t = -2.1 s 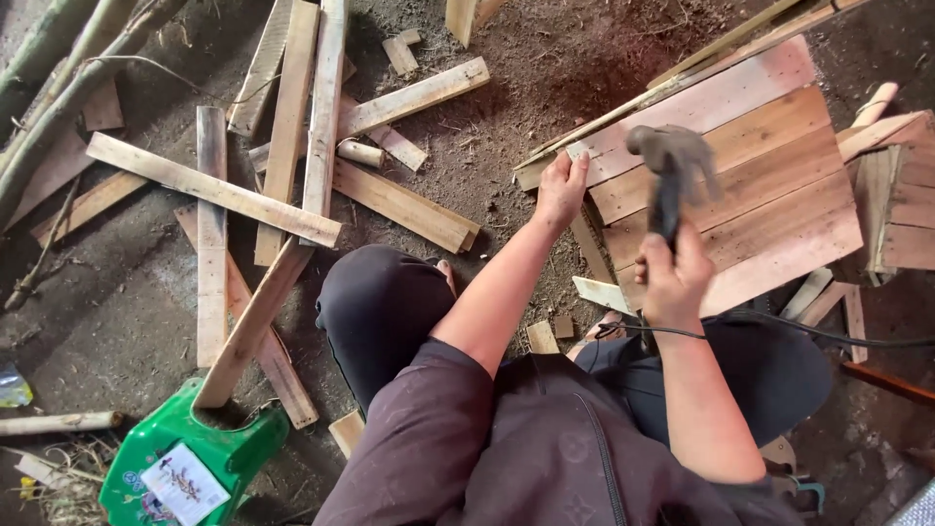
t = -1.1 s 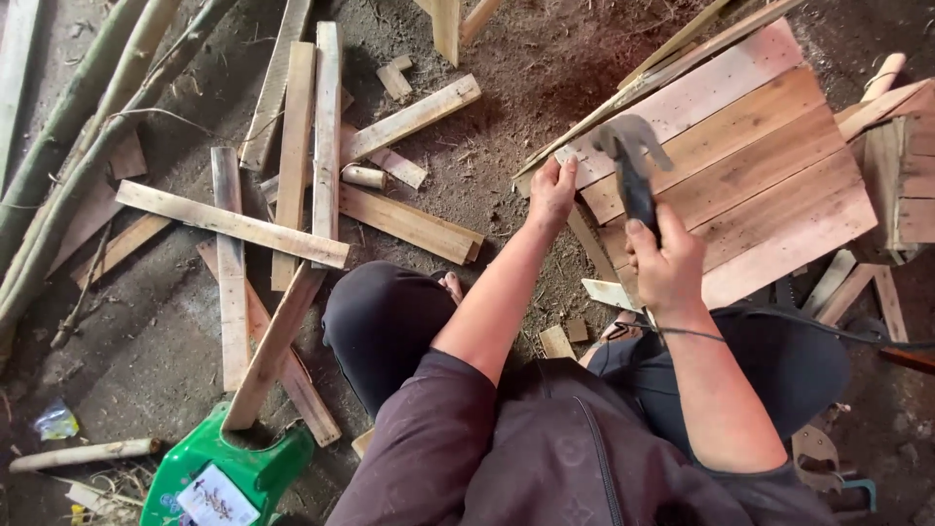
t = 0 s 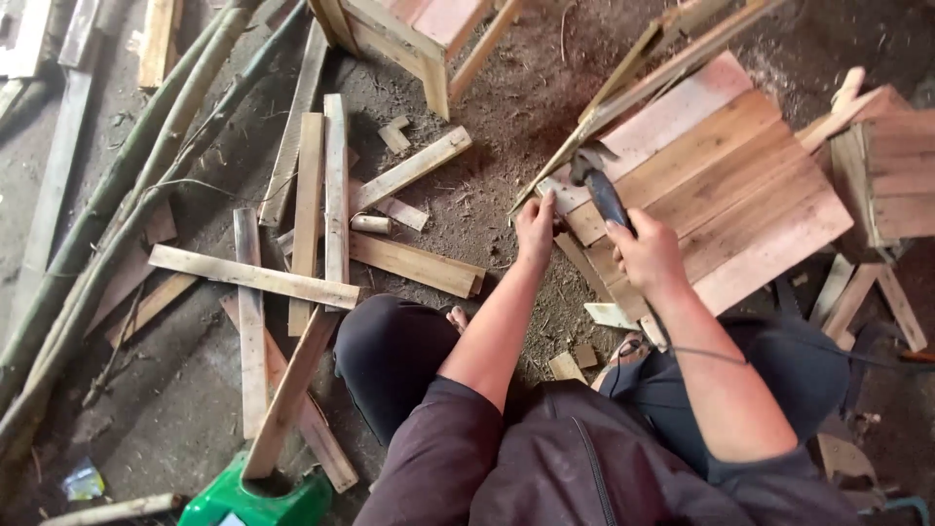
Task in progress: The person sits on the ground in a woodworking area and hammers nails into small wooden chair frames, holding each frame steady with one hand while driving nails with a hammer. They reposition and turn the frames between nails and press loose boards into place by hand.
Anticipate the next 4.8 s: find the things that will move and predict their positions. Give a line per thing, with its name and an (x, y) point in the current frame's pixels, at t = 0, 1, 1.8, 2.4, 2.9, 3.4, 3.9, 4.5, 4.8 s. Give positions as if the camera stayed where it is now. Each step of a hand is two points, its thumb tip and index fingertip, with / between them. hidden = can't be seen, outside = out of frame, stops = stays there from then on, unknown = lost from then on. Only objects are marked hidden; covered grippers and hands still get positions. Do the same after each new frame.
claw hammer with black handle: (614, 216) (710, 247) (709, 241) (701, 238) (650, 220) (619, 244) (638, 240) (630, 238) (629, 236)
small wooden chair with slatted seat: (687, 183) (691, 180) (705, 178) (713, 174) (697, 175) (622, 222) (634, 216) (625, 214) (624, 210)
left hand: (553, 193)/(554, 212) (545, 175)/(540, 182) (557, 170)/(547, 180) (569, 172)/(562, 177) (549, 183)/(550, 176) (551, 197)/(567, 200) (550, 205)/(563, 204) (565, 196)/(555, 206) (556, 199)/(547, 207)
right hand: (607, 226)/(608, 234) (704, 246)/(702, 247) (701, 240)/(699, 243) (690, 235)/(690, 241) (634, 244)/(648, 190) (618, 257)/(624, 215) (625, 255)/(637, 238) (615, 251)/(628, 238) (612, 251)/(624, 238)

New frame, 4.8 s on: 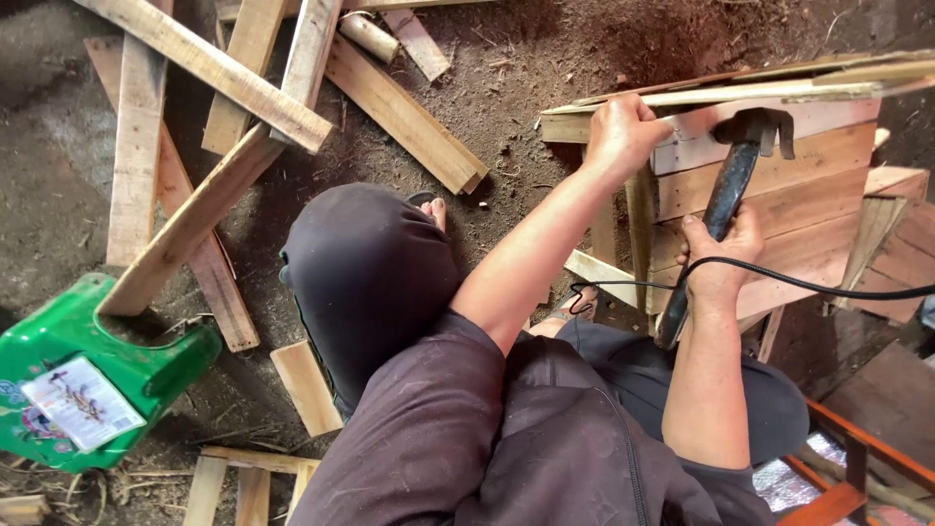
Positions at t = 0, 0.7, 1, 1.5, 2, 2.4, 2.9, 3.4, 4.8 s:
claw hammer with black handle: (722, 212) (715, 203) (715, 202) (727, 204) (719, 210) (702, 213) (715, 213) (719, 208) (662, 307)
small wooden chair with slatted seat: (742, 183) (756, 177) (758, 175) (758, 177) (764, 176) (762, 178) (769, 172) (765, 169) (749, 181)
left hand: (660, 131)/(650, 136) (657, 124)/(646, 122) (642, 126)/(643, 117) (656, 126)/(642, 122) (657, 121)/(645, 130) (658, 128)/(652, 136) (664, 131)/(644, 138) (667, 121)/(648, 130) (677, 103)/(658, 123)
right hand: (691, 220)/(713, 211) (690, 213)/(714, 200) (689, 216)/(713, 199) (707, 209)/(713, 217) (702, 214)/(703, 228) (693, 208)/(688, 224) (704, 210)/(703, 226) (704, 210)/(711, 220) (646, 320)/(652, 311)

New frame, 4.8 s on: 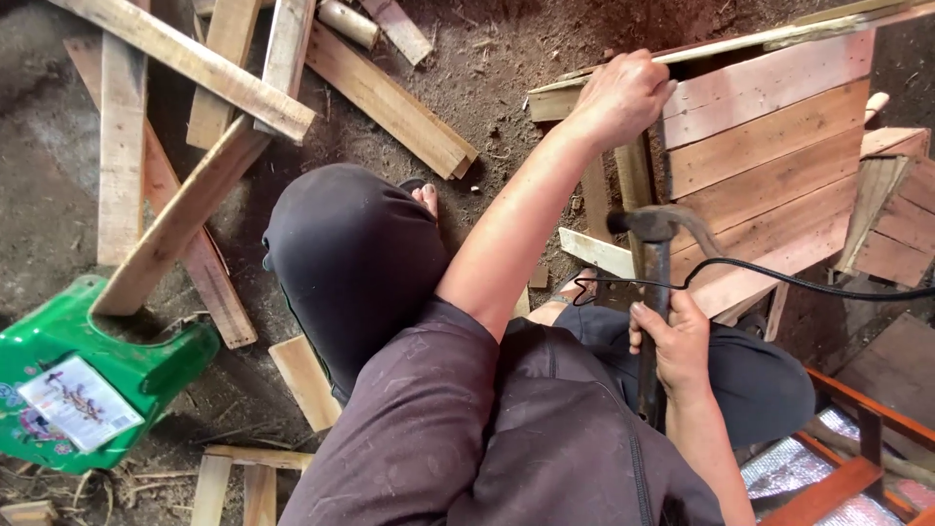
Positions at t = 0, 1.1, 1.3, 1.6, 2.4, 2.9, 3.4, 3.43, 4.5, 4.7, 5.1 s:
claw hammer with black handle: (656, 295) (697, 204) (690, 202) (679, 193) (672, 189) (660, 182) (678, 190) (675, 189) (651, 187) (651, 186) (658, 192)
small wooden chair with slatted seat: (745, 164) (685, 178) (686, 181) (678, 172) (658, 162) (652, 159) (654, 163) (651, 162) (638, 162) stops
left hand: (672, 83)/(652, 105) (636, 108)/(647, 94) (650, 110)/(662, 92) (640, 120)/(654, 104) (668, 134)/(662, 134) (647, 140)/(669, 131) (634, 153)/(656, 136) (635, 150)/(658, 133) (645, 143)/(661, 113) (642, 144)/(663, 126) (651, 129)/(666, 115)
right hand: (640, 308)/(645, 299) (645, 234)/(675, 195) (638, 232)/(672, 193) (627, 224)/(663, 182) (628, 212)/(658, 173) (613, 195)/(642, 164) (626, 209)/(662, 174) (624, 210)/(658, 174) (612, 214)/(628, 180) (610, 213)/(625, 194) (614, 222)/(644, 177)

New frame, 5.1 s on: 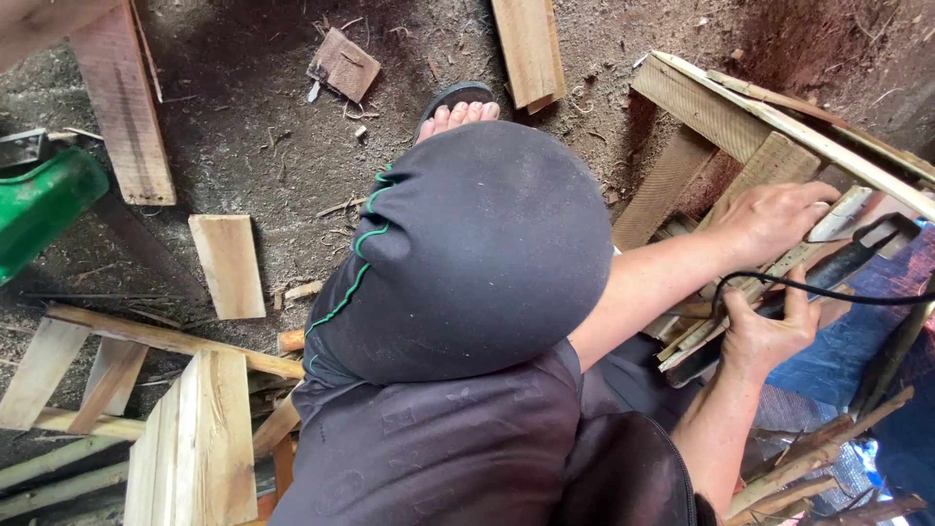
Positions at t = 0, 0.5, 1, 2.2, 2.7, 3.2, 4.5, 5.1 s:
claw hammer with black handle: (806, 286) (805, 303) (810, 307) (794, 285) (782, 287) (784, 291) (808, 316) (837, 315)
small wooden chair with slatted seat: (783, 237) (790, 263) (805, 276) (786, 237) (781, 231) (785, 234) (814, 249) (833, 268)
left hand: (822, 207)/(836, 192) (820, 241)/(809, 200) (782, 183)/(784, 175) (788, 203)/(804, 200) (786, 216)/(790, 197) (480, 151)/(484, 115) (809, 232)/(740, 160) (789, 227)/(729, 168)
right hand: (731, 289)/(797, 262) (734, 315)/(790, 281) (729, 315)/(798, 282) (718, 288)/(778, 265) (720, 295)/(781, 268) (726, 298)/(784, 273) (750, 326)/(801, 296) (755, 336)/(824, 292)

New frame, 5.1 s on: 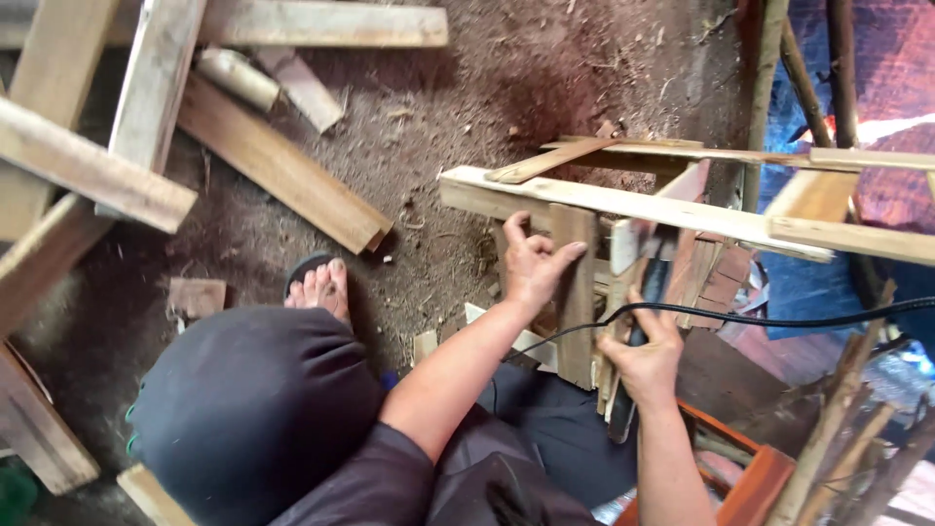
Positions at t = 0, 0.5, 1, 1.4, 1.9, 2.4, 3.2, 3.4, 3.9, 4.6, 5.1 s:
claw hammer with black handle: (649, 307) (645, 302) (647, 317) (635, 320) (610, 310) (647, 331) (737, 295) (746, 297) (745, 299) (750, 282) (648, 323)
small wooden chair with slatted seat: (628, 270) (636, 272) (630, 272) (618, 271) (612, 270) (618, 271) (670, 243) (673, 245) (673, 248) (678, 252) (636, 267)
left hand: (581, 250)/(526, 216) (568, 242)/(516, 215) (595, 255)/(539, 218) (591, 257)/(535, 218) (563, 240)/(536, 209) (540, 226)/(523, 209) (625, 227)/(598, 214) (612, 221)/(593, 213) (609, 225)/(598, 215) (641, 243)/(625, 242) (600, 273)/(577, 232)
right hand: (601, 346)/(631, 292) (598, 339)/(635, 287) (604, 345)/(636, 306) (591, 353)/(620, 309) (549, 342)/(590, 294) (616, 337)/(636, 327) (727, 294)/(731, 291) (739, 296)/(741, 291) (732, 295)/(740, 292) (726, 296)/(744, 302) (601, 357)/(631, 302)

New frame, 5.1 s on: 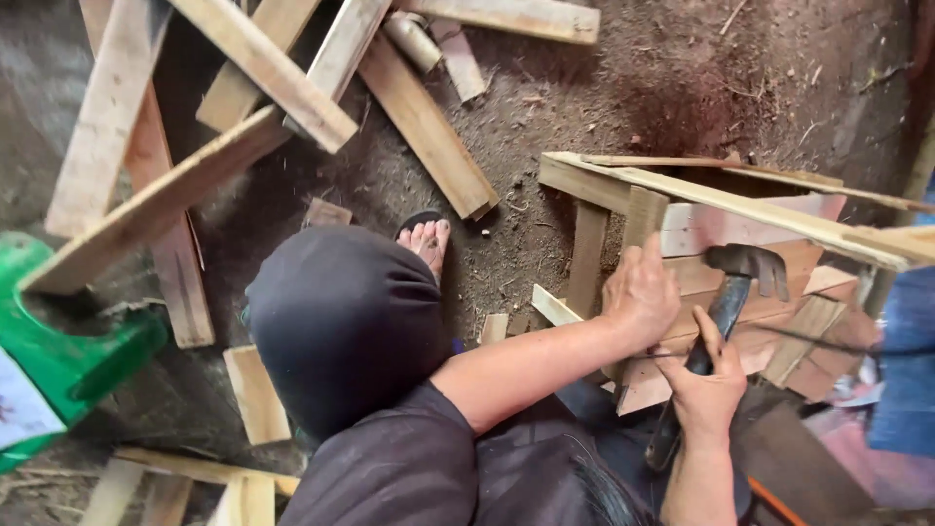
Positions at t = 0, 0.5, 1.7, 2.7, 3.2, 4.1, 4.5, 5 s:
claw hammer with black handle: (711, 336) (672, 301) (648, 280) (795, 288) (817, 295) (837, 286) (820, 294) (778, 284)
small wooden chair with slatted seat: (709, 278) (668, 257) (665, 239) (709, 248) (714, 249) (720, 233) (721, 230) (708, 227)
left hand: (669, 276)/(654, 234) (658, 284)/(657, 235) (647, 214)/(618, 192) (620, 205)/(598, 193) (642, 211)/(620, 188) (650, 192)/(616, 174) (640, 190)/(612, 172) (660, 205)/(652, 206)
right hand: (656, 360)/(698, 313) (621, 306)/(648, 272) (599, 291)/(635, 265) (788, 265)/(797, 265) (806, 271)/(835, 249) (819, 274)/(832, 269) (808, 276)/(825, 280) (768, 260)/(781, 258)

